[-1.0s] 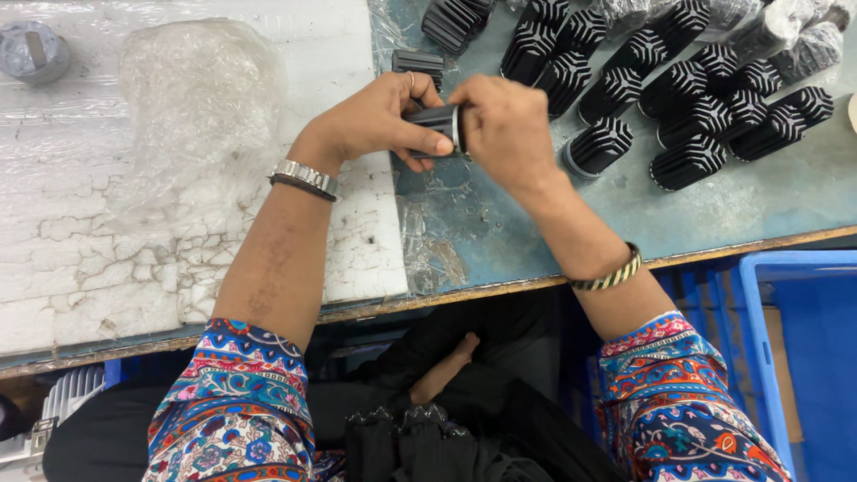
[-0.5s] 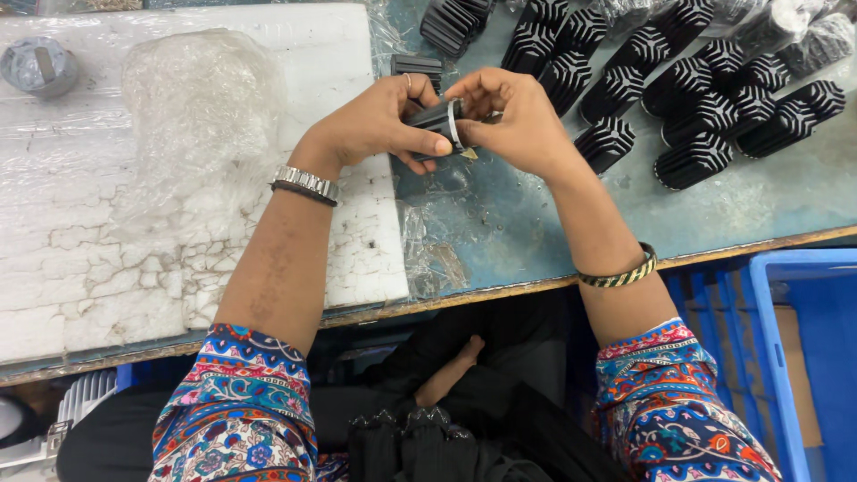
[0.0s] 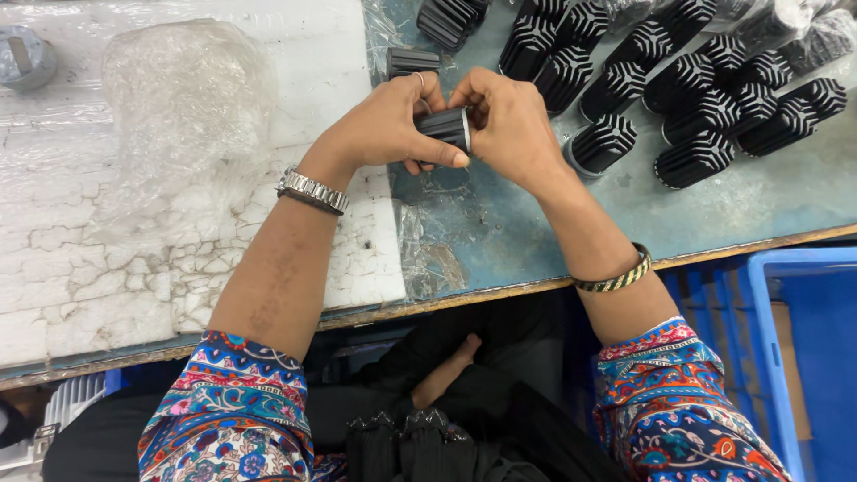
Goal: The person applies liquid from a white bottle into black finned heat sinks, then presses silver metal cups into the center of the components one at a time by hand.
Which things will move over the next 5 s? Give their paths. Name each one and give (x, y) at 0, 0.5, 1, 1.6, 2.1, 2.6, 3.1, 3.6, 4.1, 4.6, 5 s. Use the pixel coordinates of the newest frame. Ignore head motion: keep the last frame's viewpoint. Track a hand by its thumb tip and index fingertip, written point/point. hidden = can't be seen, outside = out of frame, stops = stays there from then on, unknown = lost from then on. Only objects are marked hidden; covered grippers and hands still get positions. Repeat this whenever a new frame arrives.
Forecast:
black finned heat sink with silver rim: (439, 131) (434, 128) (430, 129) (438, 134) (435, 135) (426, 127) (423, 119) (432, 109) (425, 103) (434, 118) (433, 117)
left hand: (461, 163)/(436, 118) (457, 160)/(434, 115) (446, 158)/(437, 118) (461, 163)/(430, 119) (458, 165)/(428, 118) (443, 158)/(434, 116) (440, 125)/(435, 114) (451, 160)/(443, 86) (448, 150)/(427, 80) (465, 163)/(436, 94) (463, 162)/(434, 94)
right hand: (456, 123)/(460, 102) (454, 115)/(461, 103) (480, 111)/(457, 100) (461, 125)/(458, 104) (453, 131)/(456, 107) (463, 116)/(457, 98) (464, 115)/(453, 106) (478, 77)/(469, 80) (479, 83)/(465, 95) (461, 105)/(457, 93) (460, 105)/(456, 90)

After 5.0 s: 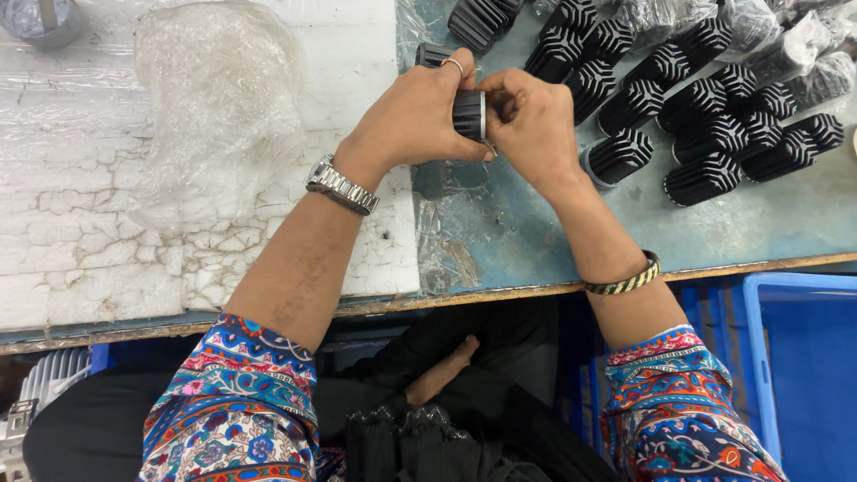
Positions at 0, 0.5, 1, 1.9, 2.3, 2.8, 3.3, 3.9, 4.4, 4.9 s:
black finned heat sink with silver rim: (459, 114) (461, 93) (462, 95) (460, 64) (450, 78) (443, 78) (457, 88) (457, 84) (450, 82) (439, 73)
left hand: (485, 162)/(463, 91) (469, 138)/(481, 66) (459, 138)/(486, 72) (484, 62)/(470, 19) (454, 54)/(447, 33) (441, 43)/(450, 32) (460, 59)/(460, 57) (460, 50)/(456, 57) (453, 42)/(449, 52) (433, 35)/(451, 35)
right hand: (486, 105)/(484, 89) (505, 90)/(498, 80) (524, 80)/(504, 84) (492, 95)/(493, 82) (507, 79)/(491, 88) (492, 113)/(491, 91) (478, 118)/(483, 98) (484, 112)/(487, 97) (484, 114)/(478, 90) (509, 87)/(488, 86)

